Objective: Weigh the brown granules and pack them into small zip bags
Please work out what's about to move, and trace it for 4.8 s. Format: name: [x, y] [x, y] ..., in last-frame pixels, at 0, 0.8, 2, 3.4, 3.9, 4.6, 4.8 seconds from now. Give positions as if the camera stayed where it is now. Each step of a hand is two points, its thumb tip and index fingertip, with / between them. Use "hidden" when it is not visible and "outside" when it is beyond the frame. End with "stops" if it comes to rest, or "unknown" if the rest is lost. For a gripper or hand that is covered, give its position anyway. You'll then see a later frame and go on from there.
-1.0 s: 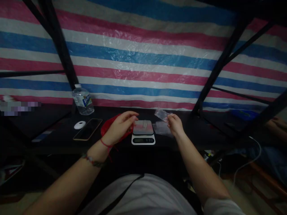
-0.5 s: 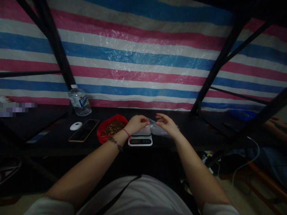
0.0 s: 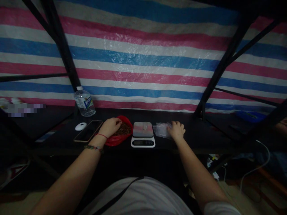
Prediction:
small clear plastic cup: [146, 127] [145, 127] [161, 120] [154, 124] [148, 128] stops
left hand: [122, 122]/[122, 123] [128, 129]/[124, 124] [121, 124]/[120, 124] [122, 126]/[120, 125] [122, 127]/[121, 126] [122, 129]/[120, 124] [121, 127]/[119, 126]
right hand: [169, 126]/[172, 121] [145, 127]/[143, 121] [161, 118]/[163, 115] [153, 127]/[153, 122] [147, 130]/[147, 122] [156, 136]/[159, 139] [156, 133]/[159, 137]

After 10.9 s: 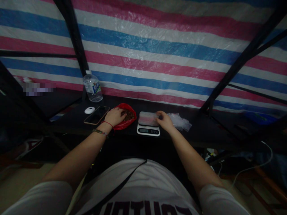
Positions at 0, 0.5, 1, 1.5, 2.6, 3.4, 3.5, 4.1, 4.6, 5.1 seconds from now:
right hand: [156, 118]/[156, 113] [157, 118]/[158, 111] [161, 119]/[161, 114] stops

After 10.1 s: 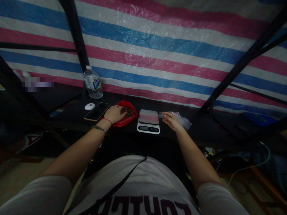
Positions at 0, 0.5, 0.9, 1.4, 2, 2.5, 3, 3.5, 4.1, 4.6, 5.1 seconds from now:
left hand: [127, 112]/[124, 110] [128, 113]/[124, 110] [128, 113]/[124, 109] [128, 113]/[124, 109] [136, 112]/[134, 108] [157, 151]/[160, 132] [158, 146]/[158, 130] stops

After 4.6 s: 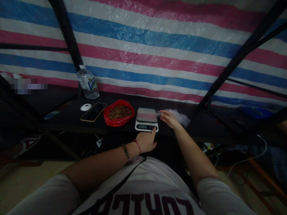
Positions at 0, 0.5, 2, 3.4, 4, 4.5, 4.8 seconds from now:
small clear plastic cup: [159, 114] [159, 114] [159, 114] [163, 108] [160, 109] stops
left hand: [156, 143]/[156, 128] [156, 143]/[156, 128] [156, 142]/[156, 127] [122, 112]/[121, 110] [122, 112]/[121, 111] [122, 111]/[121, 108] [124, 114]/[121, 109]
right hand: [161, 115]/[160, 112] [161, 115]/[160, 111] [161, 115]/[160, 112] [163, 111]/[164, 103] [158, 112]/[160, 104] [159, 112]/[160, 105] [157, 113]/[157, 106]

